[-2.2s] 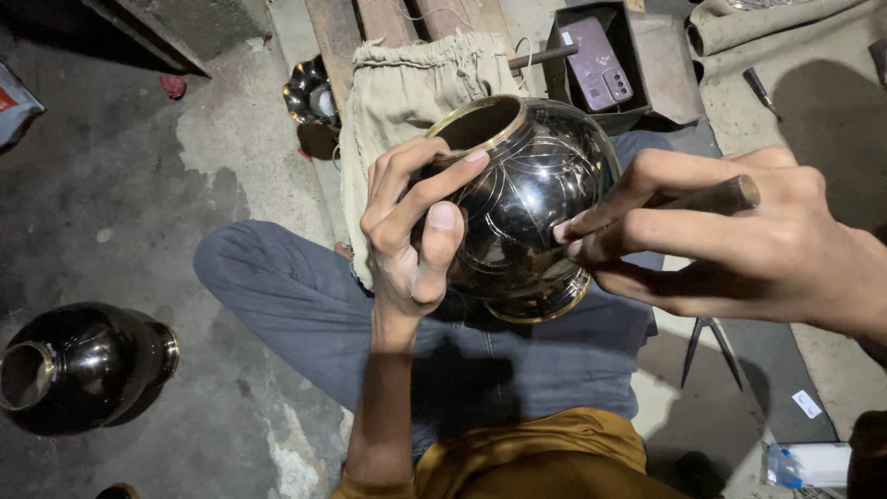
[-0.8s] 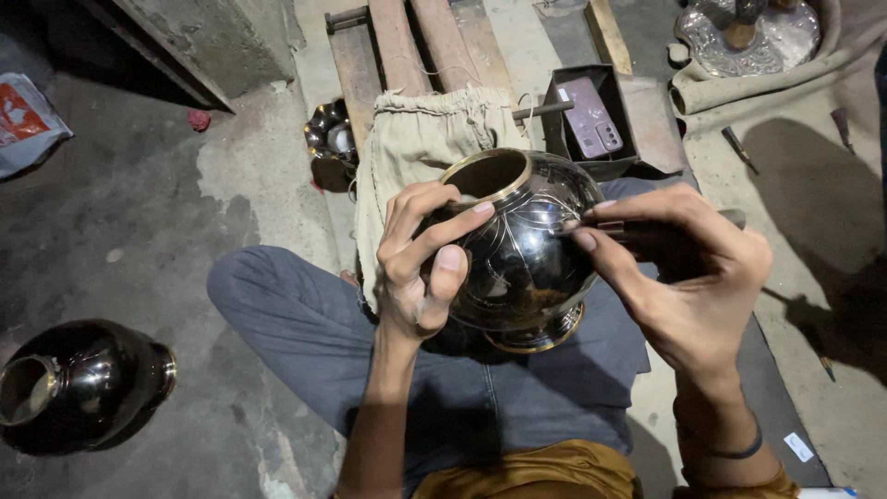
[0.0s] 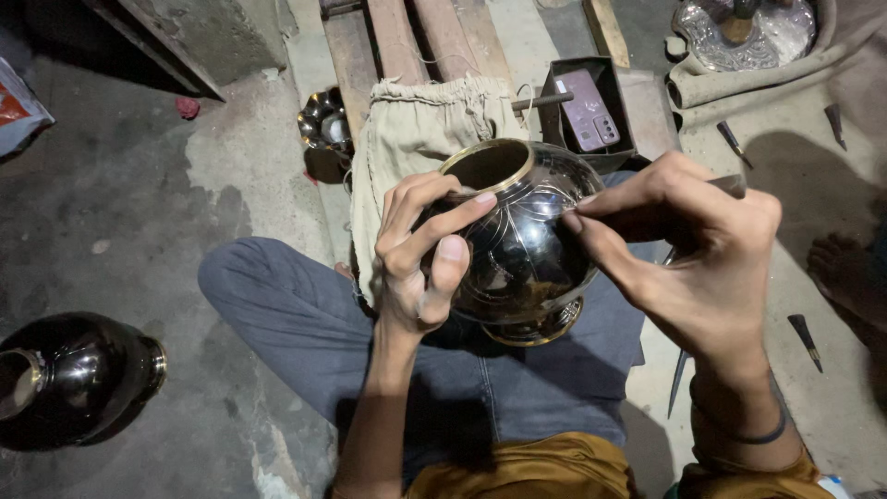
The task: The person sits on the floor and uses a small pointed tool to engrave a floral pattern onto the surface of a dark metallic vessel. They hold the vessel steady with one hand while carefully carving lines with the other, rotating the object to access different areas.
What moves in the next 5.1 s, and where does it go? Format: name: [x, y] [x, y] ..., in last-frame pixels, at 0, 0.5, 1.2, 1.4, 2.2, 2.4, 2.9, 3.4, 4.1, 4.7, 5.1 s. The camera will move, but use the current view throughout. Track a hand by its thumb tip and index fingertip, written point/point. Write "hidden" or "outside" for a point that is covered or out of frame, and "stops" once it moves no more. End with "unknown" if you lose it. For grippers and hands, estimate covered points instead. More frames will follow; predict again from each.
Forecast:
wooden-handled engraving tool: [654, 201] [661, 198] [664, 204] [665, 209] [656, 227] [661, 238] [661, 252] [655, 271] [651, 277] [647, 289] [656, 249]
left hand: [461, 243]/[485, 195] [465, 241]/[488, 191] [467, 238]/[487, 190] [469, 237]/[490, 191] [464, 235]/[484, 190] [463, 235]/[486, 190] [463, 235]/[486, 190] [463, 234]/[487, 189] [463, 231]/[487, 186] [467, 229]/[491, 184] [475, 227]/[499, 182]
right hand: [578, 218]/[592, 200] [587, 210]/[597, 193] [588, 214]/[599, 197] [595, 222]/[605, 206] [582, 229]/[601, 213] [588, 237]/[606, 222] [589, 246]/[610, 244] [584, 253]/[604, 254] [577, 259]/[600, 262] [579, 269]/[602, 275] [592, 253]/[604, 245]

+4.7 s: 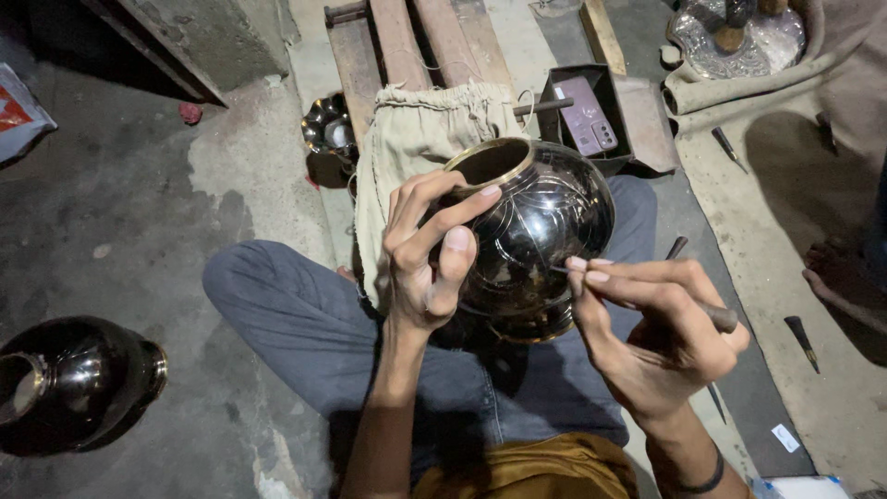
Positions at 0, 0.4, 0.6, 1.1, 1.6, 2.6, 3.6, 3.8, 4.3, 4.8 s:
wooden-handled engraving tool: [643, 292] [652, 253] [625, 210] [614, 201] [609, 198] [578, 202] [580, 211] [581, 215] [586, 211] [591, 208]
left hand: [465, 233]/[488, 189] [473, 232]/[496, 187] [477, 229]/[500, 184] [483, 232]/[506, 184] [484, 233]/[507, 187] [457, 228]/[483, 187] [443, 229]/[469, 188] [441, 231]/[468, 186] [442, 226]/[470, 183] [441, 222]/[472, 178]
right hand: [576, 273]/[599, 279] [589, 257]/[601, 250] [573, 230]/[569, 213] [558, 235]/[560, 214] [565, 240]/[560, 219] [535, 246]/[539, 221] [550, 261]/[550, 239] [552, 264]/[546, 240] [553, 260]/[551, 237] [563, 257]/[569, 234]

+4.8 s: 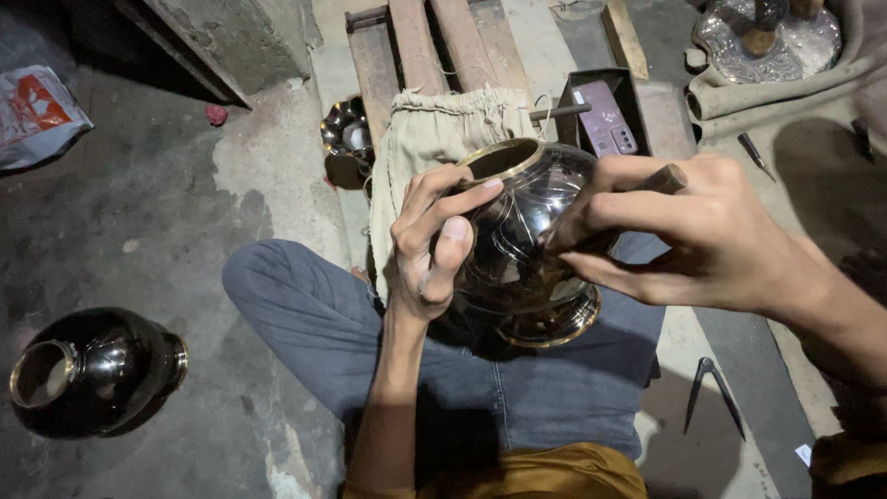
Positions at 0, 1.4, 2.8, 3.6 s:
black metal vase with brass rim: [528, 241] [558, 236] [560, 235] [546, 237]
wooden-handled engraving tool: [611, 215] [601, 188] [599, 202] [613, 220]
left hand: [458, 226]/[490, 182] [484, 203]/[526, 168] [486, 202]/[524, 166] [469, 208]/[506, 168]
right hand: [581, 264]/[588, 241] [563, 232]/[549, 203] [605, 254]/[562, 214] [588, 276]/[574, 243]

